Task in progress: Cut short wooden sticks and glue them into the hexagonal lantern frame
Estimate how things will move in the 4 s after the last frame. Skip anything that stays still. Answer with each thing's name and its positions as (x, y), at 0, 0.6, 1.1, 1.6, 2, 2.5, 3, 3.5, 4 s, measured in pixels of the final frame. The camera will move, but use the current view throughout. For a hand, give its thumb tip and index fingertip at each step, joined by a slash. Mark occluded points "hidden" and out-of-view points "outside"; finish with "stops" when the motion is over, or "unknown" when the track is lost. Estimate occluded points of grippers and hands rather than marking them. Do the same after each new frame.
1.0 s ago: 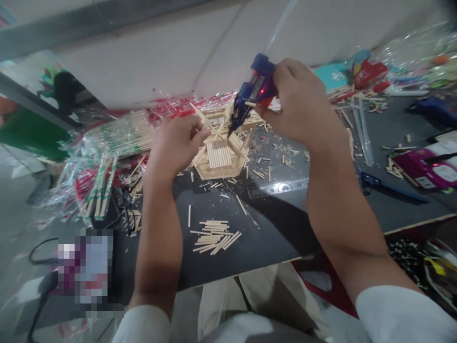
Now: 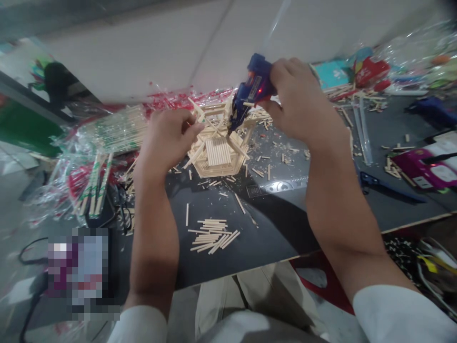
blue hot glue gun: (252, 87) (251, 87) (283, 68) (288, 138) hidden hidden hidden hidden hidden
left hand: (200, 129)/(196, 136) (200, 125)/(196, 134) (206, 129)/(202, 134) (217, 140)/(215, 127) (227, 139)/(224, 126) (231, 141)/(228, 125) (216, 136)/(216, 134) (214, 139)/(216, 134) (214, 141)/(218, 140)
right hand: (262, 101)/(255, 94) (260, 99)/(251, 94) (286, 93)/(289, 72) (291, 131)/(292, 126) (241, 153)/(228, 130) (236, 156)/(222, 149) (237, 154)/(232, 149) (237, 157)/(236, 146) (230, 160)/(230, 151)

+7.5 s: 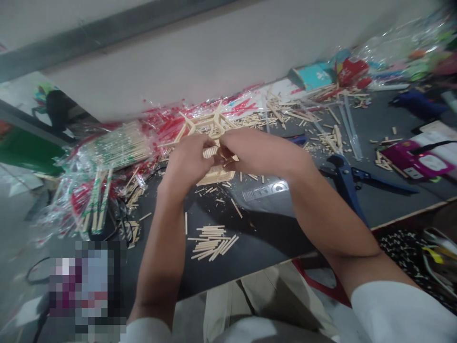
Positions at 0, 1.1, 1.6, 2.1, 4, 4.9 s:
blue hot glue gun: (294, 141) (284, 152) (280, 152) (281, 152) (266, 85) (300, 82)
left hand: (217, 155)/(214, 149) (166, 194)/(188, 197) (179, 184)/(176, 174) (184, 193)/(190, 187) (199, 197)/(206, 186) (186, 196)/(191, 179)
right hand: (230, 163)/(228, 163) (290, 153)/(288, 143) (286, 155)/(282, 146) (287, 152)/(284, 146) (264, 97)/(260, 89) (299, 108)/(305, 99)

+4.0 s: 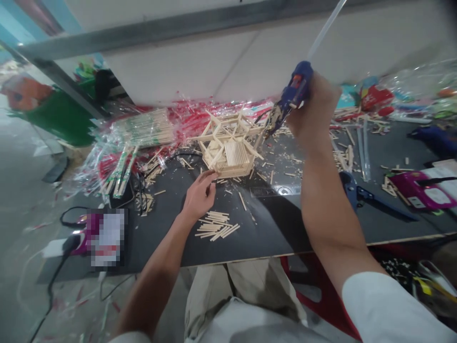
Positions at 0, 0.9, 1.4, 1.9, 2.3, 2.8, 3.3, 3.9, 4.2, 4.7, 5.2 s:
blue hot glue gun: (293, 93) (324, 96) (326, 89) (311, 88) (299, 86) (284, 85) (263, 98) (246, 114) (245, 114) (241, 118) (236, 121)
left hand: (210, 183)/(218, 175) (199, 181)/(206, 167) (229, 177)/(225, 171) (222, 171)/(224, 173) (212, 172)/(217, 172) (214, 179)/(218, 178) (216, 178)/(220, 174) stops
right hand: (288, 105)/(287, 97) (318, 120)/(325, 112) (317, 112)/(324, 104) unknown

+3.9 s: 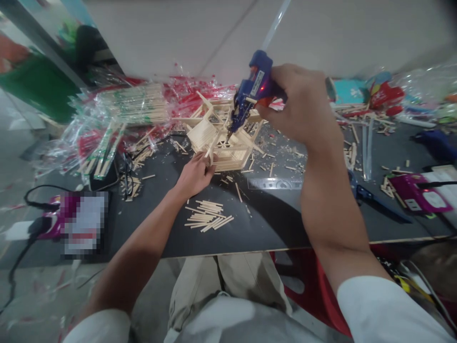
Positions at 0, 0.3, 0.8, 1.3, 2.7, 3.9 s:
blue hot glue gun: (253, 89) (252, 88) (247, 93) (240, 98) (238, 101) (246, 86)
right hand: (262, 108)/(259, 98) (261, 106)/(257, 94) (257, 110)/(256, 101) (249, 114)/(244, 103) (249, 115)/(243, 107) (257, 99)/(245, 84)

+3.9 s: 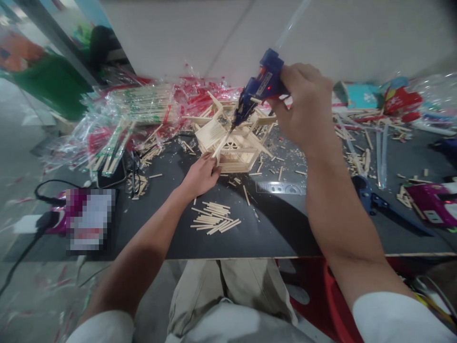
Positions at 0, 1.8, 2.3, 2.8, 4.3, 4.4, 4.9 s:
blue hot glue gun: (262, 85) hidden (300, 155) (300, 155) hidden hidden hidden
short wooden stick: hidden hidden hidden (217, 202) (224, 143) stops
left hand: (216, 168)/(221, 164) (208, 205)/(212, 210) (203, 205)/(209, 211) (211, 198)/(218, 205) (235, 145)/(208, 158) (235, 144)/(209, 157) (238, 145)/(214, 155)

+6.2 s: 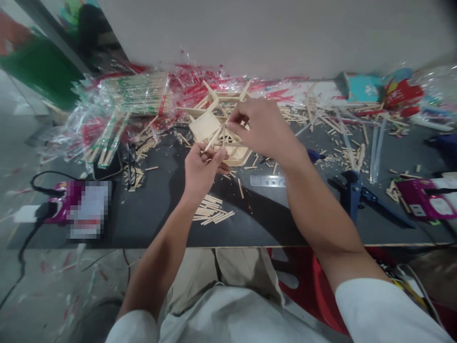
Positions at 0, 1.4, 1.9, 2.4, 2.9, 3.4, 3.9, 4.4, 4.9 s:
blue hot glue gun: hidden (287, 148) (302, 139) (288, 118) (267, 86) (250, 93) (248, 96) (249, 95) (258, 81)
short wooden stick: hidden (214, 197) (220, 178) (216, 171) (218, 166) stops
left hand: (231, 147)/(208, 152) (207, 197)/(209, 200) (222, 181)/(219, 182) (220, 172)/(217, 172) (221, 168)/(219, 170) stops
right hand: (220, 126)/(224, 128) (283, 158)/(294, 149) (303, 152)/(308, 141) unknown

